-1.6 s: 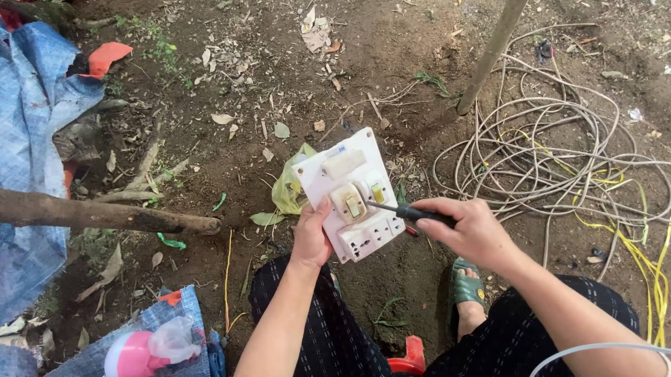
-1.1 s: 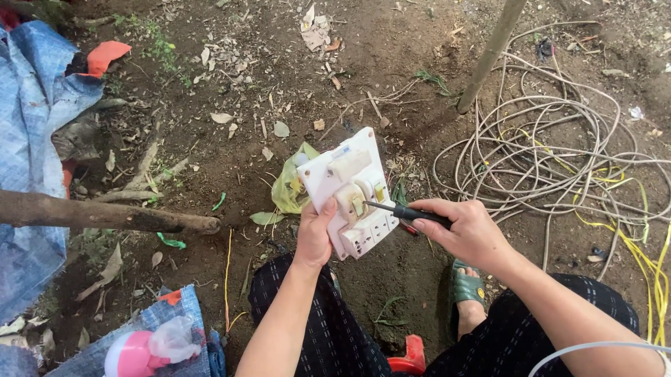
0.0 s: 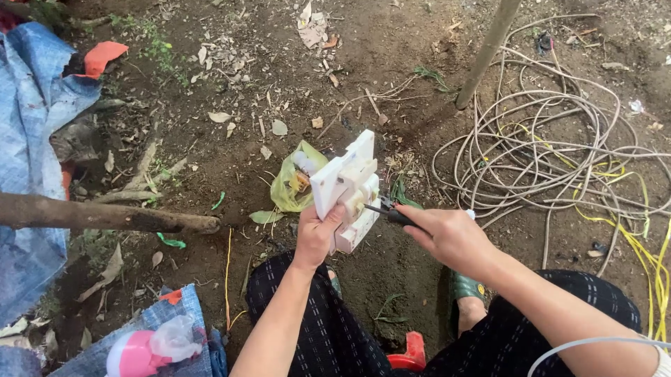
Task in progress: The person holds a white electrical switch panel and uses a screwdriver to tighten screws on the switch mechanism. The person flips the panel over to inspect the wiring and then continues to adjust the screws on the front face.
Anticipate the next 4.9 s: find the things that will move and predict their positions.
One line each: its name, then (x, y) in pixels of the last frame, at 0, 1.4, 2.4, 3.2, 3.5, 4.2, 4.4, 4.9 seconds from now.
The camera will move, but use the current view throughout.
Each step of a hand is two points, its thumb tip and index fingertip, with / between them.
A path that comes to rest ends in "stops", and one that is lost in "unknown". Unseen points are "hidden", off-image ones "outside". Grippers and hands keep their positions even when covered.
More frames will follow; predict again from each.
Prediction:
white electrical switch panel: (345, 191) (346, 193) (345, 193) (347, 195) (346, 195) (376, 215) (380, 215) (398, 233)
black-handled screwdriver: (401, 217) (402, 217) (398, 214) (403, 201) (394, 203) (395, 205) (396, 208) (409, 229)
left hand: (344, 197)/(344, 216) (335, 197)/(343, 192) (342, 194)/(351, 194) (336, 193)/(346, 192) (330, 190)/(342, 187) (350, 206)/(365, 204) (353, 206)/(367, 205) (369, 224)/(385, 222)
right hand: (409, 226)/(397, 208) (410, 226)/(401, 208) (407, 212)/(401, 195) (417, 195)/(411, 187) (406, 205)/(412, 201) (390, 208)/(391, 193) (395, 215)/(394, 198) (400, 249)/(409, 211)

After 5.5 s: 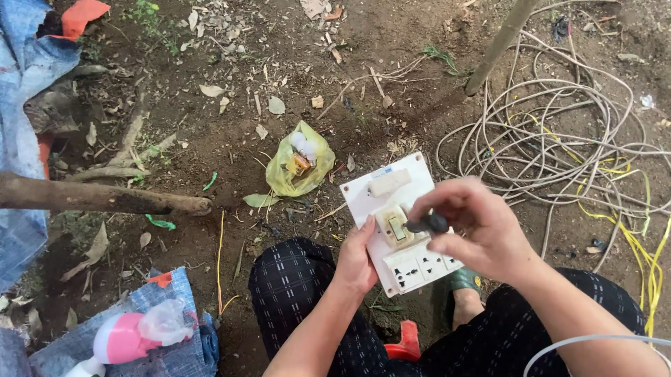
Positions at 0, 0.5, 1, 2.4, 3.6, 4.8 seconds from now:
white electrical switch panel: (403, 224) (400, 223) (401, 224) (404, 229) (397, 224) (349, 164)
black-handled screwdriver: (421, 225) (420, 224) (420, 223) (428, 221) (418, 218) (357, 128)
left hand: (374, 217)/(388, 216) (371, 217)/(386, 214) (372, 216)/(386, 213) (375, 217)/(390, 217) (369, 213)/(382, 211) (314, 162)/(330, 151)
right hand: (423, 242)/(418, 199) (435, 227)/(418, 221) (428, 229)/(429, 218) (438, 216)/(422, 206) (433, 222)/(420, 213) (385, 109)/(361, 81)

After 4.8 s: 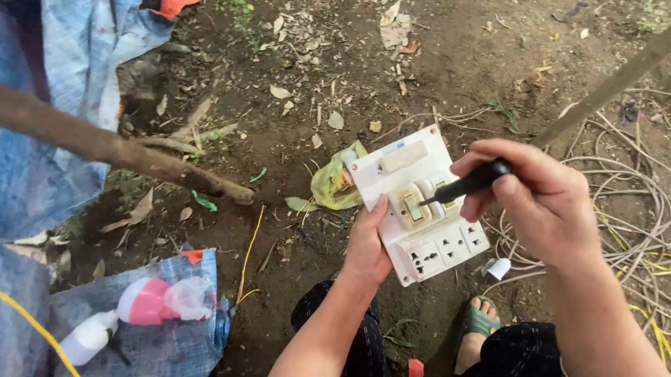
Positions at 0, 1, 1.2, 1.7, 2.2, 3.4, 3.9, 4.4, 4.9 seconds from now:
white electrical switch panel: (418, 205) (389, 137) (393, 134) (373, 164) (382, 167) (375, 162) stops
black-handled screwdriver: (459, 188) (416, 111) (422, 109) (388, 144) (390, 147) (400, 139) (395, 139) (392, 155) (393, 142)
left hand: (386, 196)/(400, 187) (355, 132)/(371, 130) (362, 129)/(377, 131) (349, 159)/(360, 158) (354, 159)/(370, 160) (345, 158)/(360, 159) stops
right hand: (493, 178)/(475, 148) (426, 112)/(419, 82) (438, 100)/(452, 83) (392, 151)/(382, 128) (393, 151)/(384, 129) (411, 139)/(413, 118) (401, 141)/(408, 119) (387, 173)/(384, 156) (394, 148)/(398, 120)

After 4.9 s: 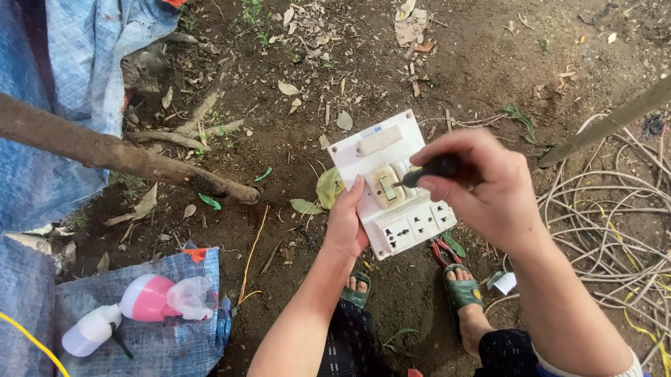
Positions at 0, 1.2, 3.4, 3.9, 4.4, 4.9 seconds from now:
white electrical switch panel: (392, 184) (379, 178) (604, 65) (441, 167) (411, 198) (417, 201)
black-handled screwdriver: (419, 175) (542, 145) (617, 136) (501, 212) (507, 200) (508, 220)
left hand: (363, 177)/(378, 175) (346, 174)/(365, 169) outside (379, 163)/(412, 164) (377, 186)/(397, 188) (389, 190)/(402, 195)
right hand: (420, 181)/(428, 154) (553, 99)/(557, 84) (662, 44)/(642, 34) (480, 173)/(468, 166) (485, 189)/(490, 155) (476, 218)/(511, 175)

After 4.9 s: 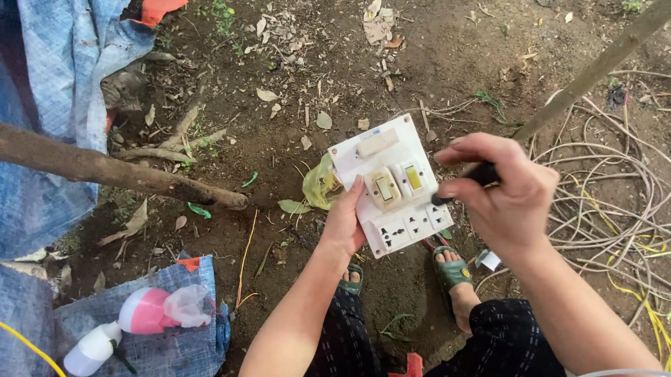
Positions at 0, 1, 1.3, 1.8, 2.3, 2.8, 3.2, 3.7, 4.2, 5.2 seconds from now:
white electrical switch panel: (391, 185) (399, 190) (398, 192) (397, 188) (387, 180) (372, 173) (371, 173) (375, 173) (374, 175) (368, 174)
black-handled screwdriver: (461, 186) (421, 178) (418, 178) (417, 167) (396, 158) (384, 153) (382, 154) (387, 150) (381, 154) (379, 154)
left hand: (363, 177)/(377, 182) (369, 180)/(382, 183) (369, 180)/(382, 183) (369, 178)/(383, 181) (362, 173)/(375, 171) (339, 167)/(360, 168) (338, 167)/(358, 168) (345, 168)/(364, 170) (344, 167)/(361, 170) (336, 168)/(359, 166)
right hand: (433, 188)/(459, 144) (414, 172)/(440, 150) (414, 181)/(431, 158) (420, 165)/(419, 147) (387, 155)/(383, 143) (385, 159)/(389, 134) (386, 157)/(382, 138) (391, 153)/(402, 125) (382, 156)/(381, 142) (392, 145)/(374, 141)

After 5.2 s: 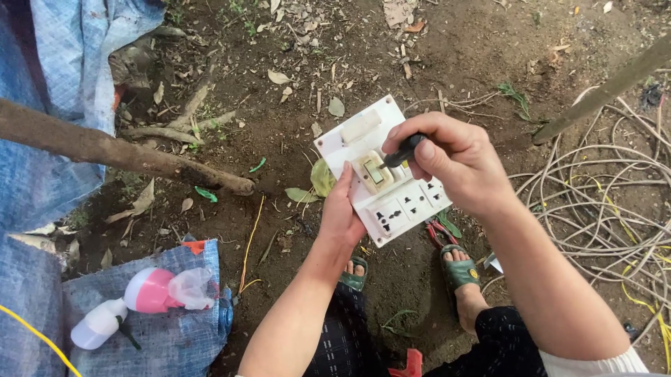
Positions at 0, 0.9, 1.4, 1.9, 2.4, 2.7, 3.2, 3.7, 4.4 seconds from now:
black-handled screwdriver: (401, 155) (407, 146) (402, 153) (403, 154) (413, 149) (404, 157) (408, 153) stops
right hand: (416, 146)/(395, 139) (390, 155)/(409, 133) (402, 153)/(392, 142) (402, 153)/(399, 138) (395, 150)/(415, 137) (399, 164)/(393, 147) (396, 170)/(395, 147) (406, 151)/(405, 122) (396, 158)/(407, 139)

